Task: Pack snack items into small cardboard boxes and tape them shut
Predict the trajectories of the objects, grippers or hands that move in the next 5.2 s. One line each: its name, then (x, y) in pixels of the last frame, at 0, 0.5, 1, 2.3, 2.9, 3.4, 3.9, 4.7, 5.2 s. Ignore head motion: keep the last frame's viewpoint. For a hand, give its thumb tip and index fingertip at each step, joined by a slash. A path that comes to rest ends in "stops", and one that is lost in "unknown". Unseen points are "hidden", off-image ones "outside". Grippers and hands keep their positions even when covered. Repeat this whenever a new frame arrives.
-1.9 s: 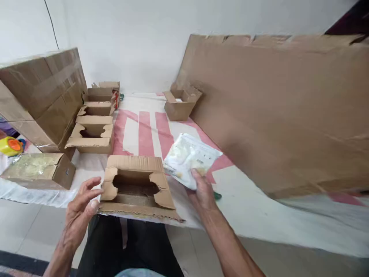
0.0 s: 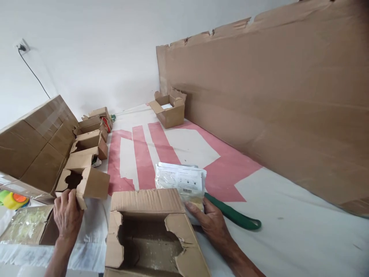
white plastic snack packets: (181, 183) (181, 184) (178, 183) (179, 185) (169, 174) (129, 168) (88, 173) (91, 164) (91, 167)
open small cardboard box: (82, 180) (80, 171) (80, 169) (87, 155) (83, 154) stops
left hand: (76, 203)/(77, 192) (85, 193)/(80, 187) (91, 180)/(86, 184) (94, 164)/(90, 165) (110, 176)/(110, 176) (120, 169)/(117, 170) (85, 168)/(82, 167) (83, 161)/(86, 155) (83, 164)/(85, 160)
right hand: (184, 199)/(182, 195) (185, 201)/(183, 196) (182, 202)/(181, 197) (184, 202)/(183, 198) (172, 191)/(172, 186) (142, 180)/(140, 172) unknown

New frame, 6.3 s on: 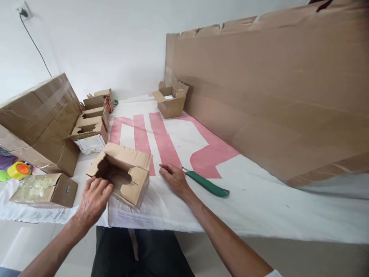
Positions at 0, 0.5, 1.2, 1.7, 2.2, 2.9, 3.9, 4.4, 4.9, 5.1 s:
open small cardboard box: (121, 175) (85, 151) (83, 156) stops
taped small cardboard box: (45, 190) (45, 190) (45, 190) (45, 190) (45, 190) (45, 190) (104, 203) stops
left hand: (108, 188)/(112, 189) (81, 161)/(81, 157) (100, 198)/(101, 189) (67, 239)/(72, 234) (54, 248)/(58, 245) (57, 249)/(60, 256) (89, 202)/(92, 199) (96, 197)/(97, 191) (96, 198)/(97, 193) (93, 196)/(94, 193)
right hand: (160, 169)/(157, 166) (160, 169)/(157, 166) (161, 173)/(160, 170) outside outside (112, 243)/(106, 229) (139, 203)/(140, 178) (146, 228)/(145, 225) outside outside

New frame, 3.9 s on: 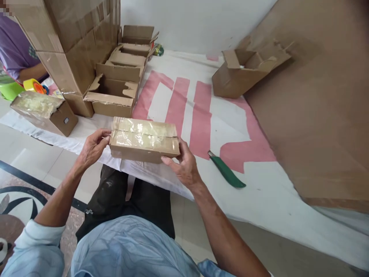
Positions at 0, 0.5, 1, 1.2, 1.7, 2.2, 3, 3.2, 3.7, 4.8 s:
taped small cardboard box: (144, 139) (147, 141) (146, 142) (149, 139) (151, 135) (155, 134) (150, 138) stops
left hand: (112, 138)/(113, 137) (120, 137)/(122, 132) (120, 137)/(121, 133) (118, 134)/(118, 132) (116, 132)/(117, 129) (120, 128)/(116, 128) (120, 119)/(115, 127) (121, 120)/(117, 127) (117, 129)/(118, 129) (119, 134)/(120, 135)
right hand: (161, 156)/(170, 136) (162, 177)/(162, 174) (84, 212)/(86, 211) (76, 249)/(76, 241) (155, 144)/(169, 122) (159, 147)/(177, 123) (121, 126)/(127, 125) (119, 125)/(124, 129) (126, 122)/(128, 127) (124, 123)/(127, 128)

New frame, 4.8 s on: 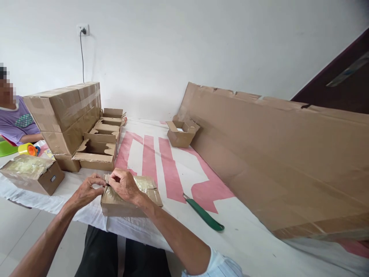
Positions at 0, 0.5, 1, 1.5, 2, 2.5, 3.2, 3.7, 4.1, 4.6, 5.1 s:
green utility knife: (204, 213) (204, 213) (204, 213) (199, 204) (140, 185) (133, 183) (123, 179) (131, 189) (124, 192) (133, 193) (125, 201)
left hand: (106, 190)/(107, 190) (106, 190)/(112, 186) (109, 186)/(112, 182) (108, 190)/(111, 188) (105, 196)/(111, 186) (105, 198)/(112, 186) (105, 198)/(111, 188) (97, 183)/(99, 185) (112, 191)/(110, 194) (105, 184)/(103, 192) (116, 188)/(115, 190)
right hand: (111, 179)/(113, 184) (118, 177)/(114, 177) (157, 172)/(153, 168) (199, 205)/(197, 205) (142, 189)/(137, 191) unknown

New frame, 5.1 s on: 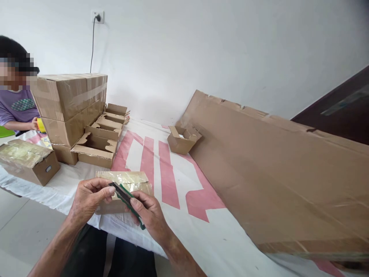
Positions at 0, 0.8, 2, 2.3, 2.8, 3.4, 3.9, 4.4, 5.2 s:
green utility knife: (127, 202) (124, 208) (123, 205) (124, 206) (129, 206) (130, 205) (130, 204) (129, 207) (130, 209)
left hand: (118, 187)/(115, 188) (117, 186)/(113, 192) (116, 178)/(110, 186) (118, 178)/(111, 186) (123, 179)/(116, 187) (123, 177)/(116, 188) (126, 178)/(120, 190) (125, 181)/(119, 188) (122, 181)/(118, 186)
right hand: (130, 197)/(126, 203) (127, 205)/(118, 208) (123, 220)/(115, 202) (123, 224)/(116, 201) (128, 219)/(120, 202) (130, 218)/(121, 201) (131, 214)/(121, 209) (129, 215)/(121, 214) (129, 217)/(121, 218)

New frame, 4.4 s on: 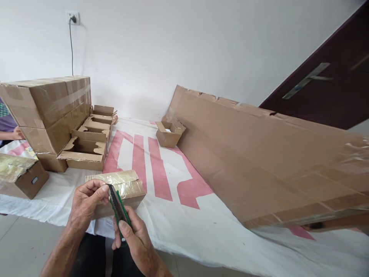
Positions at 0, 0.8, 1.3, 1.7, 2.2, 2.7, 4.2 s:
green utility knife: (119, 210) (120, 212) (121, 213) (121, 212) (121, 213) (128, 209) (146, 202)
left hand: (111, 185)/(107, 193) (109, 185)/(107, 190) (115, 189)/(109, 198) (106, 185)/(104, 193) (115, 191)/(111, 197) (82, 185)/(86, 199) (33, 228)/(34, 231)
right hand: (120, 219)/(113, 218) (119, 221)/(112, 223) (120, 217)/(110, 216) (122, 213)/(113, 216) (120, 218)/(110, 215) (128, 210)/(120, 215) (145, 200)/(139, 206)

